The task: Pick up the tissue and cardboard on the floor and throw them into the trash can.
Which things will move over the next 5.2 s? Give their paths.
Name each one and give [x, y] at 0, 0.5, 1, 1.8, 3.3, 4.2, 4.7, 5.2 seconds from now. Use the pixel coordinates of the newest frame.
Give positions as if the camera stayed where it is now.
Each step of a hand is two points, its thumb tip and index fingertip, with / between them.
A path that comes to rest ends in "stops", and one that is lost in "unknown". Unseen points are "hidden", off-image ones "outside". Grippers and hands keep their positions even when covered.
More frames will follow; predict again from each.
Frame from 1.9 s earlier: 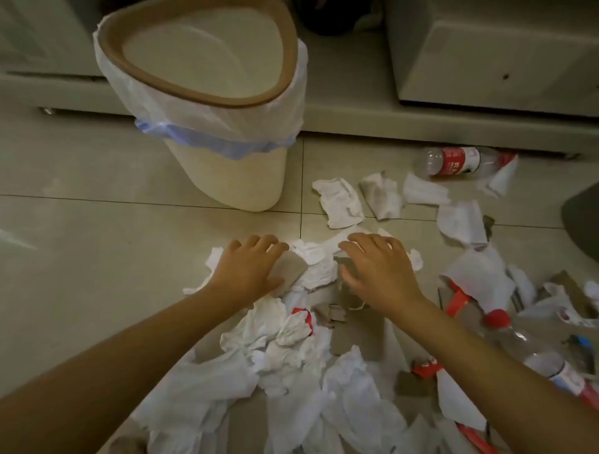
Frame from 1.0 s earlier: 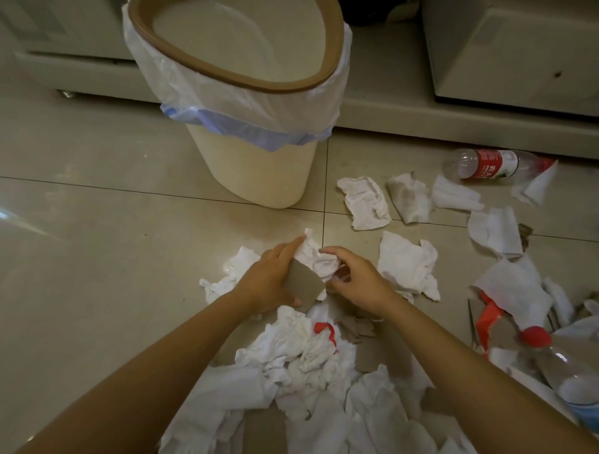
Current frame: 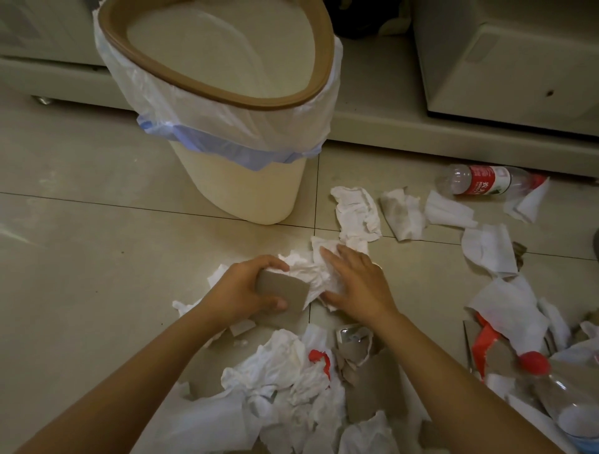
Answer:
flat grey-brown cardboard piece: [283, 295] [273, 292] [260, 204] hidden hidden hidden hidden hidden
small crumpled white tissue: [302, 270] [302, 271] [291, 134] hidden hidden hidden hidden hidden
ragged white tissue: [332, 260] [344, 256] [368, 169] outside hidden hidden hidden hidden
crumpled white tissue: [206, 290] [206, 290] [206, 290] [206, 290] [232, 304] [296, 241] [290, 242] [283, 235]
wrinkled white tissue: [357, 212] [357, 212] [357, 212] [357, 212] [357, 212] [349, 211] [360, 217] [344, 238]
stained white tissue: [403, 213] [403, 213] [403, 213] [403, 213] [403, 213] [403, 213] [394, 206] [351, 215]
left hand: [287, 302]/[288, 267] [276, 292]/[274, 273] [265, 193]/[267, 150] [241, 6]/[248, 20] [244, 318]/[223, 263] [299, 251]/[293, 223] [291, 254]/[287, 226] [283, 249]/[281, 205]
right hand: [320, 289]/[324, 245] [349, 256]/[342, 239] [357, 178]/[363, 150] [334, 14]/outside [325, 307]/[312, 273] [344, 232]/[349, 211] [370, 230]/[371, 212] [344, 245]/[337, 229]

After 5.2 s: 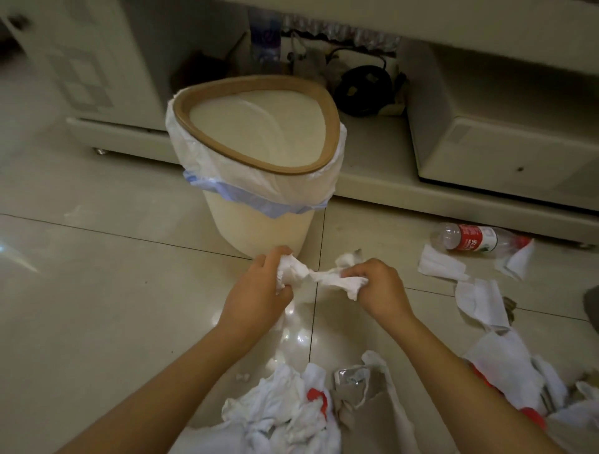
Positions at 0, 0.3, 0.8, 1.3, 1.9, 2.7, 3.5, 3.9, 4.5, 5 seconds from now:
crumpled white tissue: [292, 271] [301, 195] [269, 38] hidden hidden hidden hidden hidden hidden hidden
wrinkled white tissue: [344, 281] [353, 202] [330, 88] [249, 141] hidden hidden hidden hidden hidden hidden
stained white tissue: [350, 260] [366, 168] [327, 18] hidden hidden hidden hidden hidden hidden hidden
large wad of white tissue: [271, 398] [271, 398] [271, 398] [271, 398] [271, 398] [269, 412] [264, 373] [243, 351] [257, 265] [286, 90]
crumpled tissue with red scrap: [311, 410] [311, 410] [311, 410] [311, 410] [311, 410] [311, 410] [292, 424] [285, 431] [328, 330] [346, 200]
left hand: [290, 285]/[292, 247] [312, 219]/[305, 172] [285, 78]/[269, 41] [223, 125]/[221, 104] [229, 352]/[232, 326] outside/[271, 383] [250, 384]/[257, 359] [234, 373]/[236, 356] [252, 296]/[250, 263] [279, 74]/[277, 45]
right hand: [344, 288]/[338, 273] [352, 203]/[341, 195] [323, 83]/[314, 95] [245, 125]/[270, 49] [292, 321]/[288, 291] [291, 451]/[284, 387] outside/[287, 383] outside/[291, 435] [315, 358]/[312, 336] [333, 208]/[341, 173]

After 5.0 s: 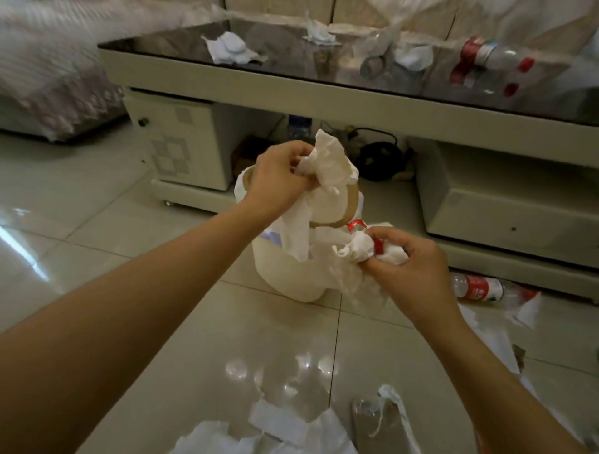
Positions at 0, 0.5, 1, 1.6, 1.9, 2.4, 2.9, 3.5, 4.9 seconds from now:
crumpled tissue with red scrap: [362, 248] [362, 233] [318, 159] hidden hidden hidden hidden hidden hidden
large white tissue sheet: [211, 440] [211, 440] [211, 440] [211, 440] [211, 440] [211, 440] outside [201, 429] [298, 157]
creased white tissue sheet: [318, 438] [318, 438] [318, 438] [318, 438] [318, 438] [318, 438] outside outside [335, 183]
left hand: [321, 171]/[320, 154] [310, 174]/[317, 157] [279, 164]/[284, 162] [285, 202]/[287, 193] [303, 291]/[304, 279] [238, 451]/[242, 401] outside/[240, 441] [219, 391]/[217, 386] [298, 165]/[289, 146]
right hand: [354, 252]/[358, 232] [359, 250]/[364, 237] [318, 160]/[322, 150] [318, 203]/[318, 191] [318, 293]/[316, 280] [287, 431]/[281, 400] outside/[254, 434] outside/[269, 441] [336, 161]/[340, 160]

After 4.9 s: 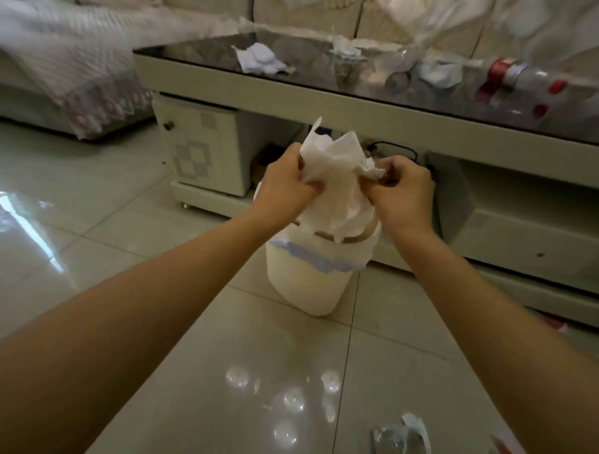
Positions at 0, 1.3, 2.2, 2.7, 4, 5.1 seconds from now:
torn cardboard packaging with white edge: [401, 440] [401, 440] [401, 440] outside [407, 413] [365, 219]
smooth white tissue: outside outside outside outside outside [432, 337]
cardboard piece with red strip: outside outside outside outside [468, 440] [460, 447]
torn brown cardboard scrap: hidden hidden outside outside [445, 416] [433, 404]
left hand: [323, 177]/[315, 157] [325, 199]/[327, 175] outside/[453, 427] outside [419, 406]/[417, 381] [357, 202]/[360, 200]
right hand: [361, 175]/[366, 174] [350, 240]/[346, 234] outside outside outside/[497, 444] [441, 288]/[432, 277]

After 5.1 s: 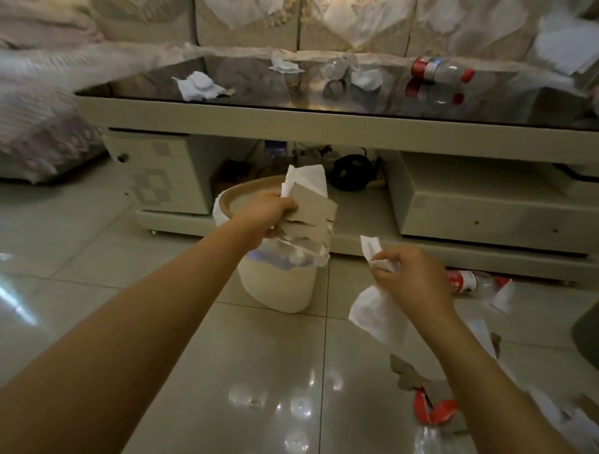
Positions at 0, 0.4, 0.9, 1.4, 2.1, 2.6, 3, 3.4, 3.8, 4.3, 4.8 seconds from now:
smooth white tissue: [376, 307] [362, 295] [286, 215] [285, 228] hidden hidden hidden hidden hidden hidden hidden
thin folded white tissue: hidden hidden [316, 292] [332, 333] [332, 333] [362, 349] [381, 369] [431, 434] [430, 434] [397, 374] [370, 367]
cardboard piece with red strip: [434, 407] [434, 407] [434, 407] [434, 407] [434, 407] [434, 407] [434, 407] [434, 407] [444, 401] [407, 355] [374, 346]
torn brown cardboard scrap: [406, 372] [406, 372] [406, 372] [406, 372] [400, 369] [396, 367] [418, 356] [458, 386] [470, 403] [463, 376] [442, 418]
clear plastic bag: hidden hidden hidden hidden [442, 446] [442, 446] [442, 446] [442, 446] [442, 446] [442, 446] [429, 451]
wide white tissue: [497, 389] [497, 389] [497, 389] [497, 389] [497, 389] [497, 389] [497, 389] [490, 377] [494, 390] [470, 394] outside
left hand: [297, 202]/[300, 200] [267, 197]/[260, 207] [236, 223]/[250, 226] [248, 242]/[259, 245] [311, 320]/[283, 308] [356, 345]/[354, 326] [380, 358]/[381, 350] [434, 440]/[429, 381] [428, 433]/[416, 384] [392, 365]/[383, 357] [365, 361]/[352, 351]
right hand: [377, 263]/[369, 256] [367, 254]/[359, 248] [295, 188]/[299, 187] [287, 198]/[283, 194] [360, 334]/[359, 311] [391, 383]/[396, 358] [417, 362]/[419, 354] [458, 387]/[478, 368] [467, 406]/[485, 405] [456, 384]/[465, 388] [438, 438]/[442, 406]

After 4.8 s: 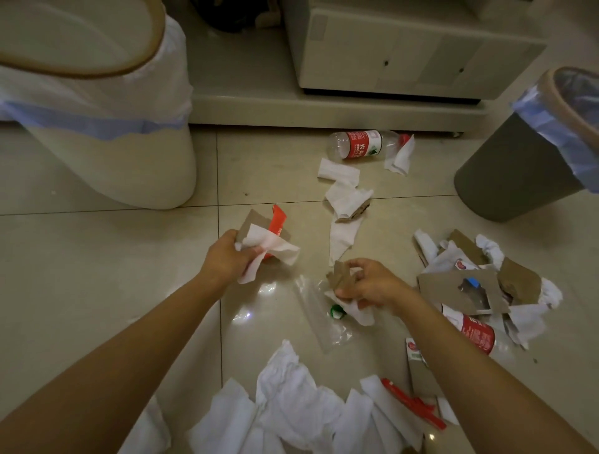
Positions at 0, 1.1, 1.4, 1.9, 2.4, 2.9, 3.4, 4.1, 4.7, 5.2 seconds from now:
thin folded white tissue: [266, 249] [172, 206] [60, 80] outside hidden hidden hidden hidden hidden hidden
cardboard piece with red strip: [267, 226] [168, 183] [27, 24] outside hidden hidden hidden hidden hidden hidden
torn brown cardboard scrap: [342, 278] [280, 214] [207, 96] outside [26, 6] [55, 41] hidden hidden hidden hidden
clear plastic bag: [326, 314] [232, 250] [74, 114] outside hidden hidden hidden hidden hidden hidden
wide white tissue: [354, 305] [295, 209] [222, 85] outside outside [87, 44] hidden hidden hidden hidden
square white tissue with cardboard scrap: [348, 200] [348, 200] [348, 200] [348, 200] [348, 200] [348, 200] [348, 200] [349, 196] [351, 192] [352, 189]
narrow folded white tissue: [338, 172] [338, 172] [338, 172] [338, 172] [338, 172] [338, 172] [338, 172] [338, 172] [339, 215] [339, 214]
left hand: [261, 244]/[249, 236] [172, 203]/[172, 198] [67, 82]/[63, 77] outside outside [201, 150]/[203, 135] [365, 258]/[361, 232] [352, 222]/[355, 196] [360, 201]/[348, 185] [353, 193]/[346, 187]
right hand: [337, 297]/[343, 267] [273, 240]/[283, 217] [198, 125]/[216, 98] outside outside [226, 177]/[221, 158] [398, 279]/[393, 256] [388, 272]/[385, 249] [383, 222]/[384, 210] [375, 180]/[388, 166]

